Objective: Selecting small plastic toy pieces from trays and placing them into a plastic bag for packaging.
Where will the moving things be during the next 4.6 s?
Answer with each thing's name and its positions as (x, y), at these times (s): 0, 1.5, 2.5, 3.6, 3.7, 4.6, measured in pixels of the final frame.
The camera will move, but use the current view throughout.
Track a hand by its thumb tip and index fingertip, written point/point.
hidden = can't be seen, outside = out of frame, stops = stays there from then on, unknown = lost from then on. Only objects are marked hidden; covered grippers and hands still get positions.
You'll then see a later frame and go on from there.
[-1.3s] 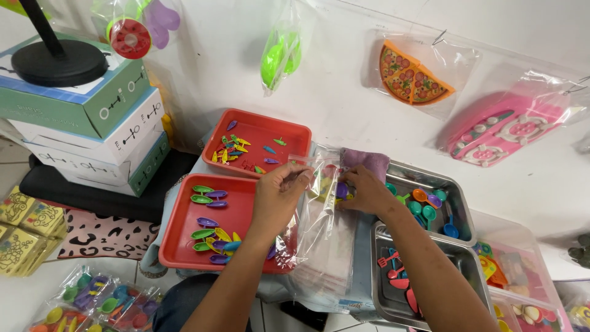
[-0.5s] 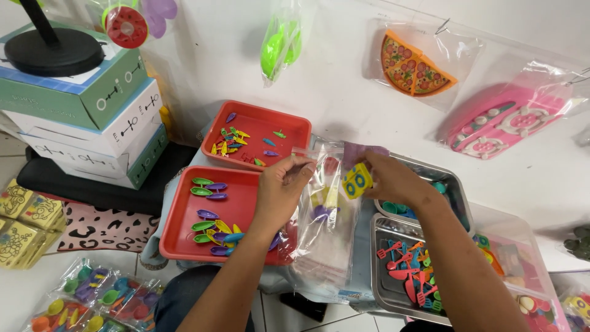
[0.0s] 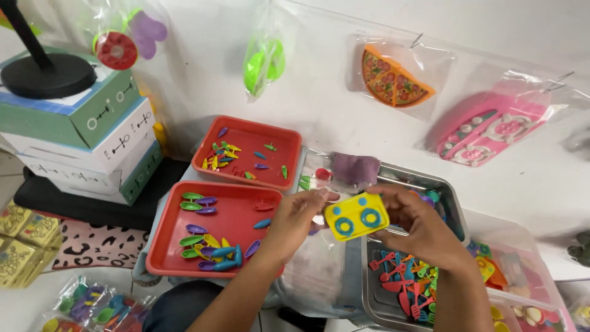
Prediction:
clear plastic bag: (315, 238) (336, 247) (348, 240) (361, 232) (361, 230) (369, 206)
yellow toy stove with blue burners: (356, 217) (381, 204) (371, 209) (366, 225) (366, 227) (368, 220)
left hand: (328, 192)/(334, 199) (358, 237)/(359, 211) (357, 236)/(356, 210) (358, 227)/(363, 220) (357, 226)/(363, 220) (363, 238)/(367, 225)
right hand: (377, 240)/(365, 189) (393, 209)/(401, 187) (382, 208)/(385, 186) (359, 242)/(360, 206) (360, 238)/(360, 209) (378, 221)/(392, 179)

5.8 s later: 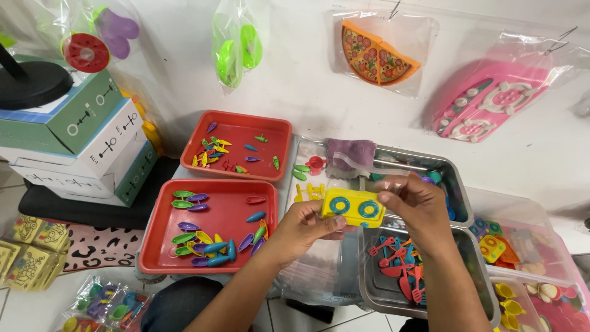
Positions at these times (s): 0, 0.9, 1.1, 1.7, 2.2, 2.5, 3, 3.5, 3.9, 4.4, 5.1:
clear plastic bag: (360, 192) (371, 192) (374, 193) (382, 177) (382, 177) (381, 181) (383, 179) (392, 180) (338, 157) (332, 183) (310, 217)
yellow toy stove with blue burners: (354, 207) (360, 216) (358, 222) (359, 211) (357, 212) (359, 217) (353, 227) (350, 232) (333, 217) (330, 219) (311, 246)
left hand: (348, 221)/(353, 214) (352, 233)/(357, 223) (352, 236)/(356, 226) (349, 231)/(355, 220) (348, 228)/(353, 216) (350, 229)/(354, 220) (350, 229)/(355, 215) (348, 228)/(357, 220) (329, 199)/(339, 196) (330, 202)/(335, 189) (314, 193)/(317, 177)
right hand: (378, 195)/(380, 185) (370, 203)/(368, 196) (377, 205)/(377, 194) (386, 201)/(380, 190) (382, 206)/(379, 186) (380, 201)/(379, 194) (363, 209)/(361, 201) (370, 203)/(369, 193) (348, 208)/(342, 199) (341, 216)/(335, 207) (344, 205)/(341, 193)

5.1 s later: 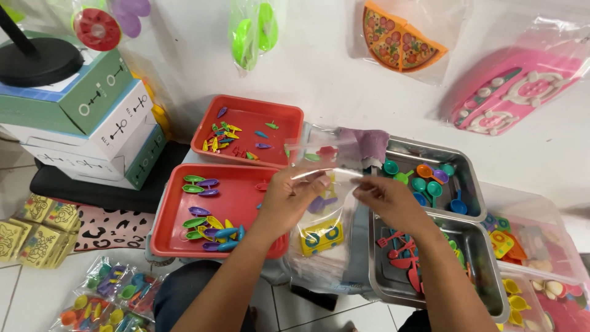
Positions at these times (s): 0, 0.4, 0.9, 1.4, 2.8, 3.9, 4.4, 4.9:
clear plastic bag: (322, 207) (318, 201) (320, 208) (333, 217) (330, 213) (342, 212) (344, 215) (349, 208)
yellow toy stove with blue burners: (322, 236) (318, 235) (316, 236) (323, 237) (321, 237) (324, 240) (341, 235) (341, 239)
yellow toy utensil set: (326, 187) (326, 187) (372, 151) (388, 186) (368, 174) (358, 195) (369, 188) (372, 190)
left hand: (328, 183)/(331, 166) (322, 171)/(329, 158) (321, 166)/(327, 155) (354, 203)/(355, 186) (352, 203)/(349, 184) (354, 205)/(358, 184) (358, 216)/(363, 206) (363, 216)/(368, 207)
right hand: (356, 197)/(352, 184) (328, 181)/(331, 170) (393, 155)/(396, 146) (411, 193)/(423, 184) (396, 184)/(409, 180) (376, 211)/(396, 147) (381, 193)/(386, 179) (383, 192)/(383, 176)

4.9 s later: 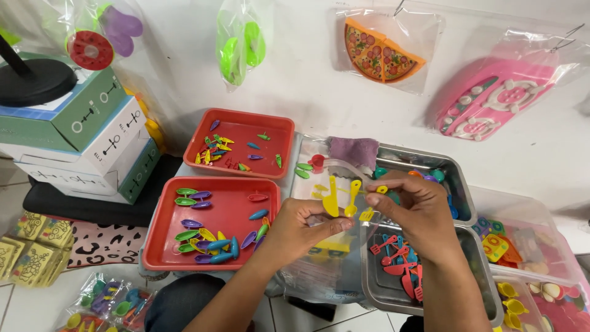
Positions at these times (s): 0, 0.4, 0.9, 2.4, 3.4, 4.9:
clear plastic bag: (336, 217) (339, 213) (350, 204) (372, 168) (383, 160) (387, 155)
yellow toy stove with blue burners: (329, 247) (333, 243) (335, 246) (341, 229) stops
left hand: (350, 225)/(354, 215) (352, 229)/(358, 220) (352, 231)/(356, 224) (346, 245)/(355, 221) (347, 246)/(349, 221) (341, 247)/(348, 220)

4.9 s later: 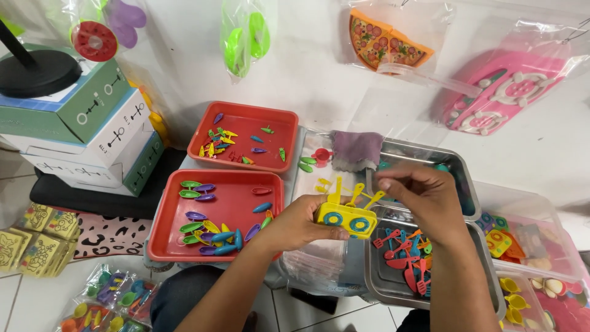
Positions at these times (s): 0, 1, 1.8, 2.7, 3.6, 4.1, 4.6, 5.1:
clear plastic bag: (392, 148) (402, 146) (408, 140) (416, 146) (337, 167) (314, 191) (321, 192) (314, 191)
yellow toy stove with blue burners: (347, 219) (348, 222) (348, 211) (350, 204) (341, 224) (314, 229) (316, 227) (309, 224)
yellow toy utensil set: (354, 196) (358, 200) (348, 195) (349, 189) (338, 215) (317, 216) (320, 214) (313, 212)
left hand: (345, 240)/(352, 214) (349, 240)/(355, 216) (348, 231)/(349, 218) (343, 216)/(345, 211) (331, 207)/(326, 166) (315, 172)/(323, 160) (322, 172)/(330, 162) (321, 174)/(329, 164)
right hand: (377, 185)/(377, 175) (369, 187)/(369, 172) (361, 192)/(366, 178) (368, 192)/(370, 184) (350, 208)/(345, 207) (352, 177)/(333, 190) (326, 178)/(325, 173) (339, 176)/(331, 158)

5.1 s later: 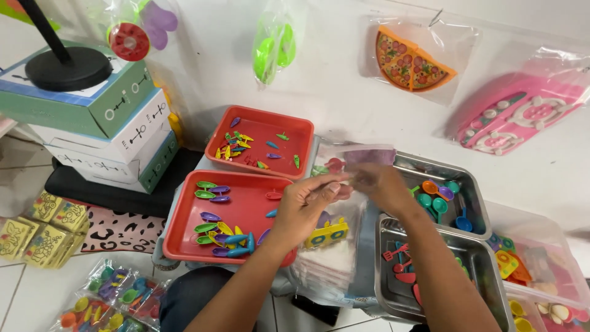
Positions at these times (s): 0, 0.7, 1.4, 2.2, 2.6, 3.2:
clear plastic bag: (334, 201) (375, 211) (373, 220) (364, 206) (382, 195) (388, 186)
yellow toy stove with blue burners: (327, 234) hidden hidden (353, 237) (349, 241) (349, 240)
small yellow toy vegetable pair: hidden (416, 197) (379, 212) (349, 215) (359, 209) (362, 204)
left hand: (342, 185)/(350, 176) (373, 221)/(383, 212) (378, 228)/(387, 217) (367, 226)/(374, 217) (364, 225)/(371, 220) (362, 226)/(370, 222)
right hand: (353, 187)/(346, 169) (428, 198)/(435, 189) (386, 204)/(384, 203) (381, 201)/(388, 173) (386, 196)/(391, 178) (377, 198)/(375, 190)

